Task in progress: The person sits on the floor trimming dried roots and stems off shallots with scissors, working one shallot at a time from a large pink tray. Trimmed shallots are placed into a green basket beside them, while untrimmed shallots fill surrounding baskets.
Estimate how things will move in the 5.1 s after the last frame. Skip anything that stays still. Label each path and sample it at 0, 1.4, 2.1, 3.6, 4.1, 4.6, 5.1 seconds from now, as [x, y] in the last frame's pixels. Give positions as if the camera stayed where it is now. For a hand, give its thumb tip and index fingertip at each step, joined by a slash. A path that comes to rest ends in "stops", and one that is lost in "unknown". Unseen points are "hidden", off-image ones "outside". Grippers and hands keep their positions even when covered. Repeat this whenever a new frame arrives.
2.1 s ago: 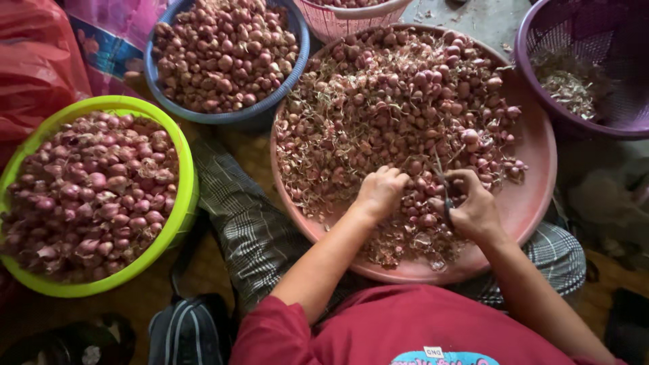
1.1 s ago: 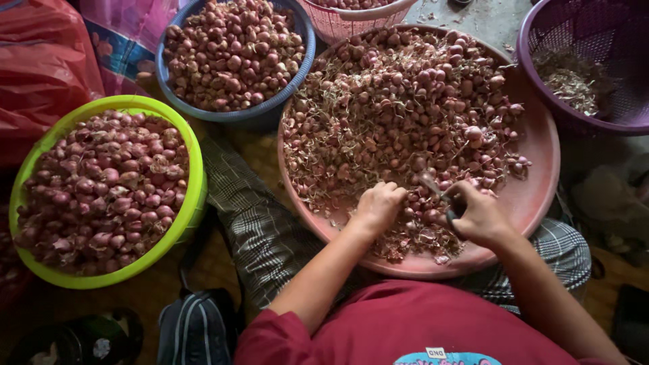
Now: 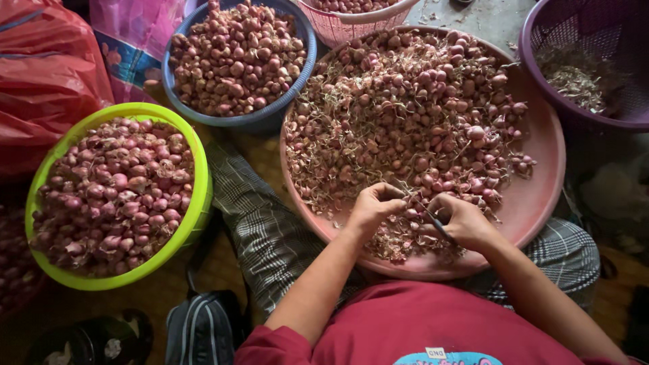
black-handled scissors: [431, 218] [435, 214] [430, 212] [445, 203] [446, 208] [428, 209] [439, 202]
small handful of shallots: [404, 201] [406, 198] [407, 197] hidden [401, 187] [407, 196] hidden
left hand: [403, 203]/[403, 195] [405, 196]/[408, 190] [404, 197]/[398, 192] [386, 182]/[383, 175] [399, 185]/[399, 180] [408, 196]/[405, 191] [389, 188]/[385, 182]
right hand: [420, 231]/[428, 217] [424, 225]/[433, 213] [420, 229]/[432, 215] [435, 218]/[445, 201] [433, 219]/[444, 203] [420, 227]/[432, 211] [426, 216]/[438, 202]

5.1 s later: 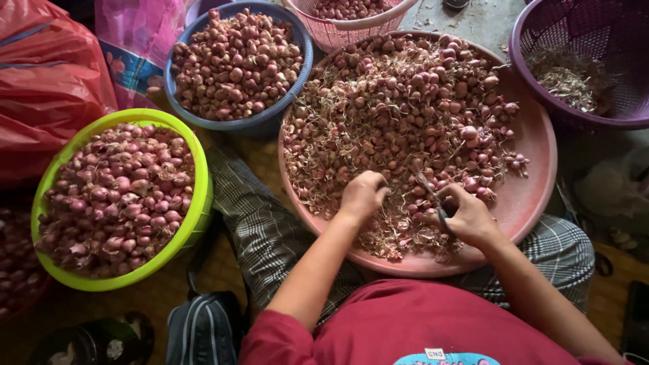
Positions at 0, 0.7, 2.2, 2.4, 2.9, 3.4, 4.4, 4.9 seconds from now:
small handful of shallots: hidden hidden [407, 187] [410, 188] [416, 191] [401, 175] [401, 195] outside
left hand: [387, 190]/[383, 184] [398, 189]/[393, 183] [409, 186]/[404, 189] [417, 190]/[413, 186] [421, 192]/[419, 189] [396, 178]/[394, 171] [398, 193]/[399, 186] [348, 10]/[336, 10]
right hand: [424, 217]/[436, 203] [427, 218]/[438, 204] [433, 217]/[448, 202] [429, 215]/[441, 202] [417, 208]/[428, 187] [425, 216]/[437, 193] [420, 216]/[429, 208] [432, 207]/[439, 193]

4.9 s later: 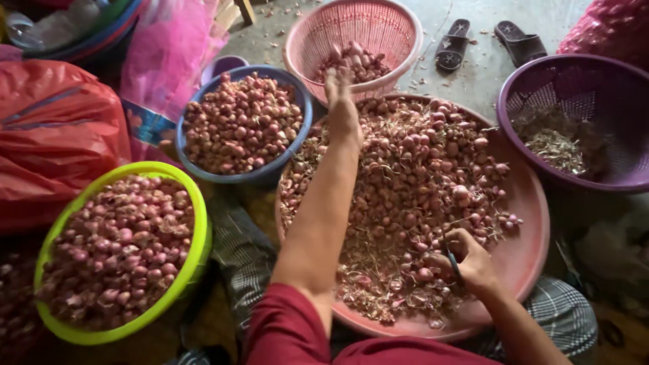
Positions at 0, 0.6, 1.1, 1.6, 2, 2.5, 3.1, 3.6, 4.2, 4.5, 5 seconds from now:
black-handled scissors: [449, 253] [443, 261] [423, 256] [435, 256] [431, 247] [432, 250] [427, 258] [493, 215] [450, 240] [426, 256] [454, 249]
handful of small shallots: hidden hidden [399, 239] [405, 248] [410, 251] [410, 251] [411, 246] [408, 242] [406, 236] [404, 233] [399, 234]
left hand: [347, 73]/[337, 71] [388, 234]/[390, 219] [402, 242]/[399, 233] [398, 239]/[398, 239] [406, 253]/[405, 244] [410, 255]/[407, 247] [406, 247]/[403, 244] [395, 229]/[394, 227] [408, 227]/[407, 221] [397, 233]/[396, 227] [389, 228]/[391, 221]
right hand: [432, 257]/[439, 243] [425, 266]/[434, 246] [417, 274]/[430, 255] [417, 261]/[427, 233] [416, 251]/[424, 231] [416, 253]/[424, 232] [413, 262]/[423, 233] [491, 220]/[496, 203] [437, 252]/[455, 231] [420, 276]/[432, 258] [434, 260]/[449, 243]

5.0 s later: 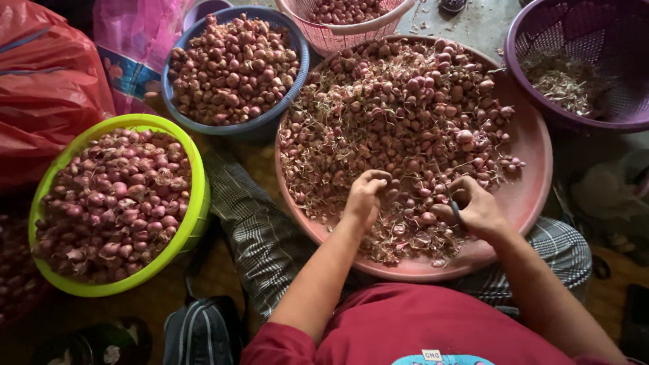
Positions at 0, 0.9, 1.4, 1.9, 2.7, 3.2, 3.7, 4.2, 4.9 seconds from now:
black-handled scissors: [451, 200] [440, 205] [450, 209] [430, 211] [446, 205] [431, 206] [426, 202] [448, 201] [439, 206]
handful of small shallots: [398, 187] [390, 189] [400, 191] [411, 194] [405, 190] [402, 187] [405, 198] [408, 202] [413, 209]
left hand: [387, 182]/[390, 176] [385, 182]/[387, 179] [411, 194]/[407, 189] [410, 194]/[410, 191] [412, 203]/[407, 198] [395, 188]/[390, 184] [403, 197]/[397, 193] [412, 225]/[411, 216] [411, 207]/[405, 210]
right hand: [432, 211]/[447, 194] [424, 220]/[437, 203] [432, 222]/[447, 207] [421, 228]/[430, 215] [430, 219]/[443, 200] [420, 226]/[429, 204] [422, 220]/[433, 210] [433, 217]/[450, 201] [421, 213]/[428, 191]

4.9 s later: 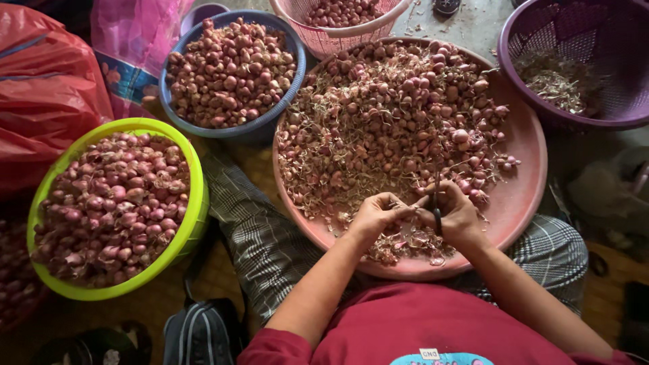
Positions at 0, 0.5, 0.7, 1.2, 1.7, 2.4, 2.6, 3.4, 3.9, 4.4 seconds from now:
black-handled scissors: [437, 206] [441, 204] [421, 208] [426, 209] [427, 199] [436, 201] [431, 204] [419, 189] [407, 196] [409, 208]
handful of small shallots: [411, 209] [404, 209] [409, 208] [407, 203] [395, 196] [408, 205] [405, 203] [394, 215] stops
left hand: [409, 207]/[403, 210] [402, 199]/[405, 201] [404, 201]/[409, 202] [403, 205]/[402, 205] [390, 195]/[391, 192] [403, 205]/[399, 205] [400, 201]/[401, 203] [373, 189]/[407, 200] [372, 188]/[406, 197] [367, 180]/[409, 188]
right hand: [419, 213]/[426, 191] [424, 204]/[437, 183] [414, 209]/[424, 190] [412, 213]/[414, 190] [419, 221]/[432, 195] [421, 211]/[424, 189] [414, 207]/[416, 185] [416, 196]/[419, 174] [412, 207]/[412, 184] [408, 214]/[407, 197]

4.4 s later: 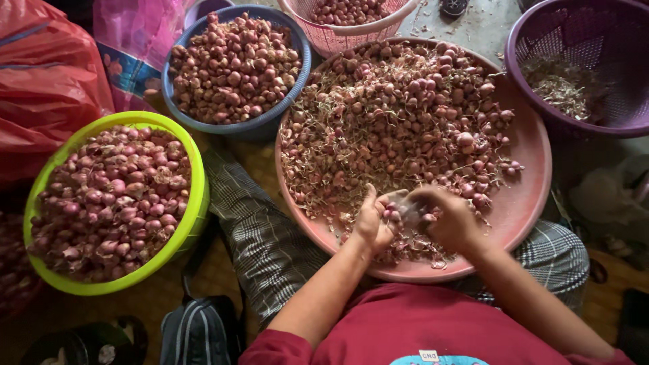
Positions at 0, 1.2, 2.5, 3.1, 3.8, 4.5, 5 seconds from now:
black-handled scissors: [411, 210] [427, 188] [463, 204] [434, 209] [434, 215] [455, 211] [433, 213]
left hand: [369, 181]/[410, 189] [393, 205]/[404, 198] [421, 214]/[422, 204] [402, 202]/[402, 195] [395, 193]/[392, 191] [415, 203]/[416, 194] [393, 191]/[395, 179]
right hand: [409, 216]/[409, 199] [420, 191]/[426, 172] [444, 208]/[457, 184] [425, 227]/[442, 207] [424, 236]/[434, 217] [439, 220]/[452, 206] [424, 235]/[435, 218]

